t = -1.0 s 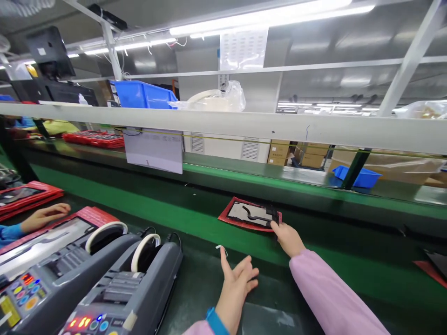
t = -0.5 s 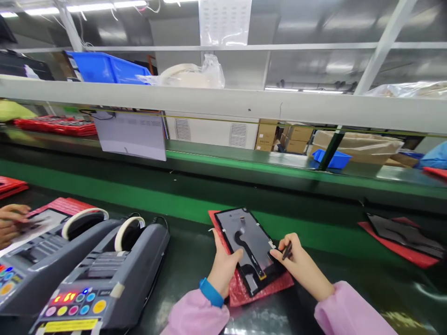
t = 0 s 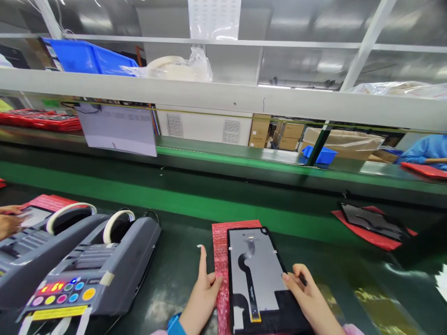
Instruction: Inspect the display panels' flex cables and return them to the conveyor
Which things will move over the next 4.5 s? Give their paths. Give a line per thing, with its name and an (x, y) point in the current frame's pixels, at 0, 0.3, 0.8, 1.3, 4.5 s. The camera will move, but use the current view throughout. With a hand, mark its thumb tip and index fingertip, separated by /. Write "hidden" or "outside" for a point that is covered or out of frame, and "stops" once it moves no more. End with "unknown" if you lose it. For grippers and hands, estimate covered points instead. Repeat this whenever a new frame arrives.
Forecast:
display panel with flex cable: (256, 279) (249, 286) stops
red bubble wrap sleeve: (221, 256) (218, 263) (221, 269) stops
black tweezers: (302, 278) (295, 297) (348, 312) (357, 321) (285, 328)
white tape strip: (200, 246) (205, 246) (216, 245) hidden (243, 292)
left hand: (226, 269)/(200, 251) (226, 281)/(204, 253) (219, 279)/(223, 248) unknown
right hand: (286, 272)/(295, 279) (280, 285)/(290, 296) (323, 289)/(313, 292) (328, 297)/(338, 311) outside

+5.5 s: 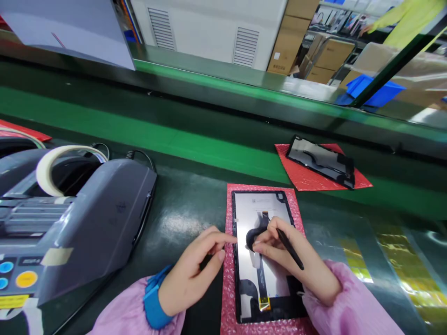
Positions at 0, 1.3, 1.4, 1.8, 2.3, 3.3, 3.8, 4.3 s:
display panel with flex cable: (321, 162) (321, 162) (321, 162) (286, 145) (283, 176) (275, 262) (270, 257) (270, 257)
red bubble wrap sleeve: (306, 178) (306, 178) (306, 178) (265, 161) (257, 188) (227, 286) (232, 231) (232, 231)
black tweezers: (288, 248) (304, 205) (320, 193) (315, 171) (323, 195) (351, 282) (382, 288) (395, 304)
white tape strip: (253, 253) (248, 234) (248, 234) (248, 234) hidden hidden hidden hidden
left hand: (223, 249)/(238, 244) (243, 278)/(256, 256) (241, 281)/(258, 252) (235, 269)/(256, 246) (296, 176)/(287, 173) (233, 212)/(229, 214) (226, 229)/(228, 220) outside/(285, 303)
right hand: (254, 245)/(279, 244) (290, 193)/(302, 197) (312, 188)/(319, 187) (313, 176)/(301, 170) unknown

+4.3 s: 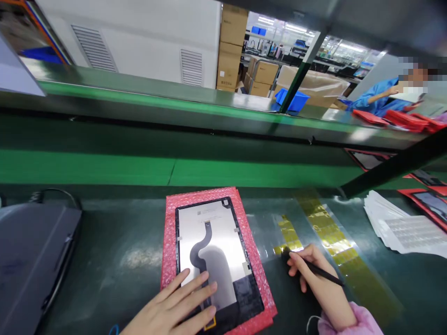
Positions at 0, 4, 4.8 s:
white tape strip: hidden (156, 332) (160, 302)
left hand: outside/(224, 307) outside unknown

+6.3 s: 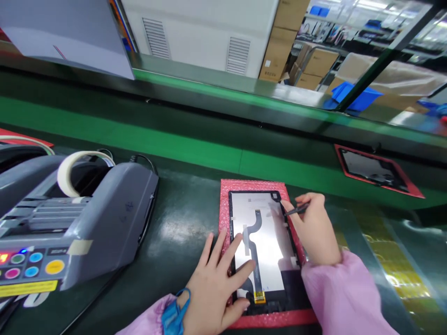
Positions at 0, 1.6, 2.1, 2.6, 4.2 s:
display panel with flex cable: (373, 169) (373, 169) (321, 132) (269, 155) (268, 229)
red bubble wrap sleeve: (341, 160) (341, 160) (311, 132) (236, 106) (232, 205)
black tweezers: (297, 209) (330, 164) (335, 147) (370, 184) (371, 255)
right hand: (282, 203)/(298, 205) (321, 168)/(324, 162) (331, 143)/(331, 140) (321, 172)/(354, 175) (356, 237)/(344, 240)

